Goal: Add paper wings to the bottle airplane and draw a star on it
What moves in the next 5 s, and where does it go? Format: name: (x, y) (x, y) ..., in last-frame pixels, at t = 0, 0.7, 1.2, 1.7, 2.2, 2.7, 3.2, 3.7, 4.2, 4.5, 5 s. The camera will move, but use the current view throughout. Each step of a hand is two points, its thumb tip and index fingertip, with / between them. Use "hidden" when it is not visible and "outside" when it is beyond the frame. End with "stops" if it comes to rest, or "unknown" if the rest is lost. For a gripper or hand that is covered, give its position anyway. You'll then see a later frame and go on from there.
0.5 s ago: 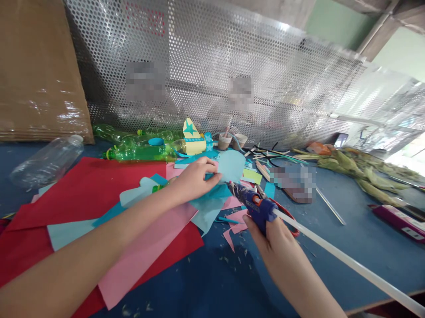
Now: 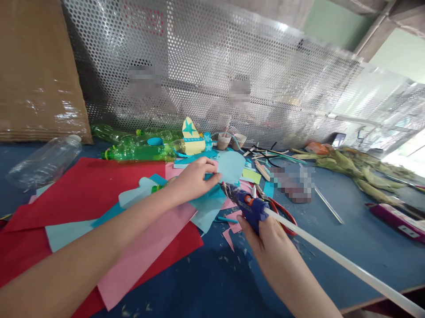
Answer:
blue hot glue gun: (250, 208) (267, 206) (286, 211) (357, 234) (337, 234) (335, 229) stops
right hand: (241, 222)/(238, 212) (259, 218)/(257, 215) (272, 215)/(270, 223) (340, 228)/(342, 239) (339, 220)/(357, 250) (237, 217)/(231, 222) (238, 182)/(237, 188) (235, 178)/(236, 187) (233, 180)/(234, 187) (231, 180)/(233, 188) (239, 186)/(239, 195)

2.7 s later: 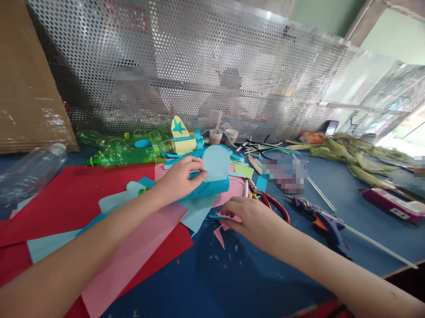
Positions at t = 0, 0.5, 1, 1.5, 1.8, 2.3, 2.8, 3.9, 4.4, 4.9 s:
bottle airplane with paper wings: (203, 183) (204, 184) (203, 182) (204, 183) (204, 183) (203, 184) (205, 185) (198, 189) (198, 178) (201, 168)
left hand: (208, 172)/(204, 177) (208, 172)/(204, 179) (205, 171)/(207, 176) (207, 177)/(205, 178) (205, 180)/(204, 179) (205, 179)/(204, 179) (204, 179)/(205, 177) (193, 202)/(195, 175) (190, 192)/(197, 167) (188, 177)/(201, 158)
right hand: (227, 215)/(222, 221) (225, 180)/(225, 186) (222, 176)/(225, 186) (220, 178)/(223, 185) (219, 179)/(222, 186) (226, 184)/(228, 192) (226, 183)/(222, 186) (225, 187)/(228, 181) (235, 172)/(232, 170) (230, 184)/(229, 167)

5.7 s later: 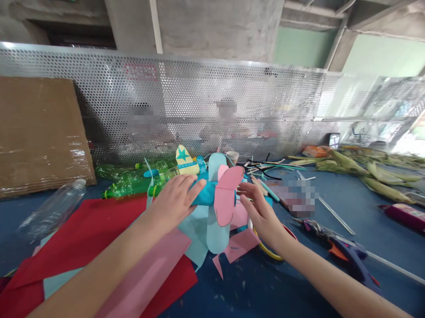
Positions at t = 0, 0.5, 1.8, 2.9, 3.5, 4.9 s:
bottle airplane with paper wings: (205, 193) (207, 186) (208, 192) (187, 201) (213, 207) (181, 191)
left hand: (195, 199)/(204, 183) (192, 190)/(202, 185) (199, 199)/(206, 186) (203, 190)/(199, 189) (214, 195)/(214, 195) (185, 187)/(184, 186)
right hand: (241, 196)/(237, 188) (238, 195)/(233, 184) (241, 193)/(234, 179) (223, 218)/(222, 218) (227, 213)/(224, 205) (236, 201)/(234, 198)

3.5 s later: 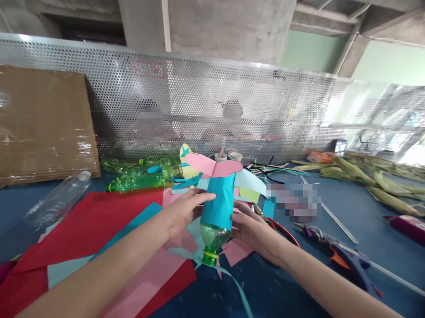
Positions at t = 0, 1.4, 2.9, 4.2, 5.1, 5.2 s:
bottle airplane with paper wings: (218, 205) (185, 188) (182, 190) stops
light blue paper sheet: (198, 234) (198, 234) (232, 194) (244, 173) (245, 188) (241, 190)
left hand: (217, 193)/(217, 194) (188, 185)/(187, 184) (211, 194)/(211, 205) (205, 177)/(211, 186) (208, 192)/(203, 170) (204, 190)/(200, 169)
right hand: (230, 212)/(227, 204) (238, 201)/(236, 198) (253, 193)/(253, 196) (273, 179)/(243, 185) (242, 198)/(240, 195) (247, 194)/(244, 190)

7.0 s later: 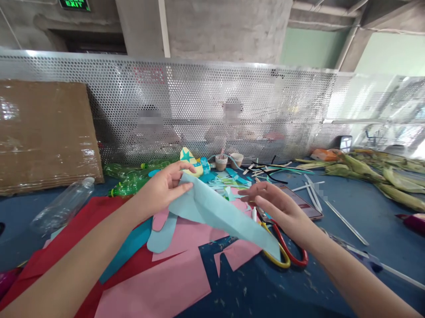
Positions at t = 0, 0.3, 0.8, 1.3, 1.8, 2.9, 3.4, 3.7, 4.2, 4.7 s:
light blue paper sheet: (219, 212) (242, 265) (238, 259) (237, 260) (227, 265) outside (227, 277) (214, 254) (225, 223) (213, 219)
left hand: (197, 184)/(198, 175) (220, 217)/(224, 196) (219, 206)/(218, 192) (214, 205)/(213, 197) (209, 234)/(210, 223) (224, 275)/(220, 285) (212, 249)/(211, 257) (197, 230)/(198, 232) (193, 213)/(190, 225) (188, 180)/(185, 183)
right hand: (258, 195)/(247, 199) (246, 225)/(231, 230) (229, 224)/(244, 244) (227, 239)/(231, 233) (225, 249)/(231, 257) (228, 270)/(229, 277) (237, 246)/(245, 254) (248, 228)/(254, 235) (257, 199)/(261, 206) (255, 222)/(259, 223)

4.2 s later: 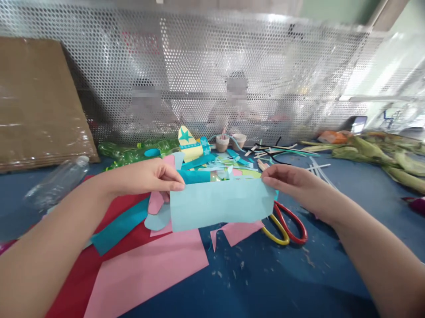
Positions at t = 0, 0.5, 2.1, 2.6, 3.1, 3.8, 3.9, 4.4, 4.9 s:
red and yellow scissors: (282, 223) (282, 223) (277, 218) (297, 199) (343, 184) (323, 188) (325, 191) (339, 157) (346, 129)
light blue paper sheet: (222, 202) (210, 198) (199, 174) (204, 177) (212, 212) (224, 279) (246, 285) (253, 226) (252, 161)
left hand: (187, 192)/(185, 204) (182, 157)/(180, 160) (195, 161)/(198, 161) (201, 169)/(207, 166) (206, 197)/(214, 193) (212, 238)/(221, 250) (226, 246)/(235, 257) (253, 202)/(253, 212) (252, 150)/(252, 153)
right hand: (259, 178)/(262, 185) (255, 202)/(259, 202) (267, 211)/(277, 214) (289, 198)/(301, 204) (306, 188)/(321, 197) (337, 143)/(319, 203) (343, 146)/(319, 210) (302, 151)/(308, 173) (303, 133)/(301, 141)

